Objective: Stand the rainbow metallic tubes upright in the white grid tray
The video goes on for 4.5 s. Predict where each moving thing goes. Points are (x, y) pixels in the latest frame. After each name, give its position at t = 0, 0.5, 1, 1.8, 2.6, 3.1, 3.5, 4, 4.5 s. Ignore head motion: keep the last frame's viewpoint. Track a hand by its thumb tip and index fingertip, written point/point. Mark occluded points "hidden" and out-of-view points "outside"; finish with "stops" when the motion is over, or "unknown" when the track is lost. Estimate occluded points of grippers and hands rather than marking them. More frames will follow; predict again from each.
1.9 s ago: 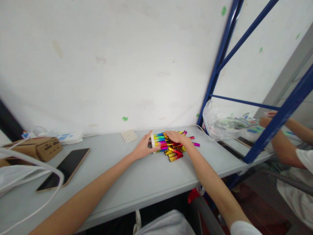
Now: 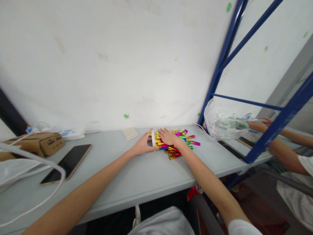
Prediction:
right hand: (159, 135)/(157, 132) (163, 134)/(160, 131) (167, 134)/(164, 133) (161, 135)/(161, 130) (162, 135)/(164, 129) (167, 133)/(169, 127) (155, 136)/(152, 135) (157, 138)/(154, 135) (157, 136)/(154, 132)

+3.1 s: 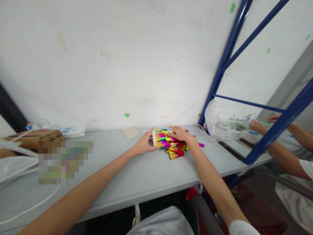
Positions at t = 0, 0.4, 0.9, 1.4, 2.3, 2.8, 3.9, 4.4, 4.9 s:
white grid tray: (154, 138) (154, 139) (154, 139) (152, 140) (151, 140) (147, 140) (116, 142) (118, 134) (118, 134)
white grid tray: (131, 132) (131, 132) (131, 132) (131, 132) (131, 132) (131, 132) (131, 132) (136, 132) (141, 143)
left hand: (160, 148)/(154, 127) (159, 148)/(154, 127) (159, 149)/(155, 127) (157, 150)/(155, 130) (155, 150)/(154, 131) (150, 151)/(151, 133) (121, 150)/(114, 148) (133, 138)/(131, 135) (143, 146)/(138, 149)
right hand: (167, 133)/(170, 127) (156, 135)/(153, 134) (157, 137)/(154, 134) (158, 136)/(154, 131) (154, 142)/(150, 139) (151, 142)/(148, 139) (153, 143)/(147, 138) (165, 130)/(164, 129) (166, 132)/(165, 132)

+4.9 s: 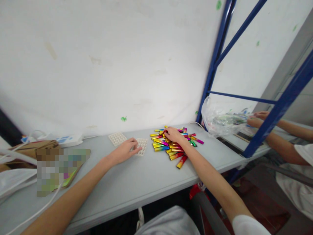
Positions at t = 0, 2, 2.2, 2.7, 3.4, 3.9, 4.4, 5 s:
white grid tray: (139, 146) (134, 153) (140, 152) (143, 151) (143, 153) (144, 153) (143, 151) (143, 150)
red and gold metallic tube: (166, 133) (152, 122) (149, 128) (144, 131) (135, 143) stops
magenta and gold metallic tube: hidden hidden hidden hidden hidden hidden (162, 140) (148, 134)
left hand: (142, 148)/(137, 152) (130, 161)/(128, 151) (135, 161)/(134, 150) (139, 161)/(136, 150) (137, 159)/(136, 148) (135, 159)/(135, 149) (136, 158)/(135, 148) (138, 157)/(137, 147)
right hand: (165, 133)/(163, 132) (148, 117)/(151, 126) (146, 124)/(150, 132) (142, 129)/(142, 134) (135, 144)/(138, 144) (143, 141)/(143, 141) (163, 144)/(163, 143) (147, 131)/(148, 134)

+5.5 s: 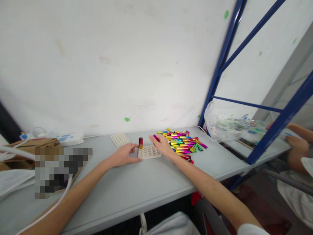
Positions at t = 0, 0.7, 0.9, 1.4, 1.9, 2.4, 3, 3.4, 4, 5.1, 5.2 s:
magenta and gold metallic tube: (157, 138) (151, 141) (148, 147) (141, 144) stops
red and gold metallic tube: hidden hidden hidden hidden hidden (161, 133) (158, 135) (156, 136) (157, 137) (148, 147) (146, 145)
right hand: (150, 136)/(155, 143) (147, 140)/(151, 145) (144, 142)/(150, 148) (139, 147)/(142, 144) (159, 137)/(157, 136) (163, 135)/(162, 135) (153, 134)/(155, 134) (153, 136)/(151, 135) (152, 134)/(152, 140) (144, 145)/(149, 148) (143, 145)/(147, 148)

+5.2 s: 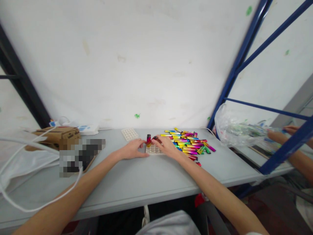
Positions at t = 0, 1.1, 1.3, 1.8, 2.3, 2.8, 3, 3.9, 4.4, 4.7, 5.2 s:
silver and gold metallic tube: hidden hidden (167, 133) (167, 131) (163, 134) (165, 136) (159, 137) (149, 146) stops
right hand: (152, 141)/(154, 144) (169, 136)/(166, 135) (168, 136)/(167, 136) (166, 128)/(169, 132) (161, 130)/(164, 136) (160, 133)/(165, 140) (155, 137)/(158, 141) (149, 144)/(153, 149) (172, 132)/(171, 132) (170, 132)/(169, 132) (167, 122)/(166, 125)

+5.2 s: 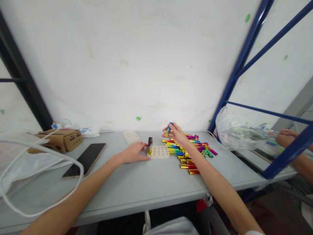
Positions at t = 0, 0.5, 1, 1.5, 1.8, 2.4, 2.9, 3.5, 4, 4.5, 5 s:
blue and gold metallic tube: (168, 130) (165, 139) (162, 140) (166, 140) (157, 142) (151, 149) stops
gold metallic tube: hidden hidden hidden hidden hidden hidden hidden (178, 132) (175, 127) (167, 139) (162, 141)
right hand: (169, 124)/(168, 128) (164, 130)/(165, 141) (161, 132)/(159, 144) (163, 131)/(162, 142) (155, 140)/(156, 142) (149, 151)/(151, 149) (165, 131)/(166, 136) (182, 130)/(180, 129) (178, 120)/(177, 123) (165, 131)/(167, 141) (160, 134)/(156, 142)

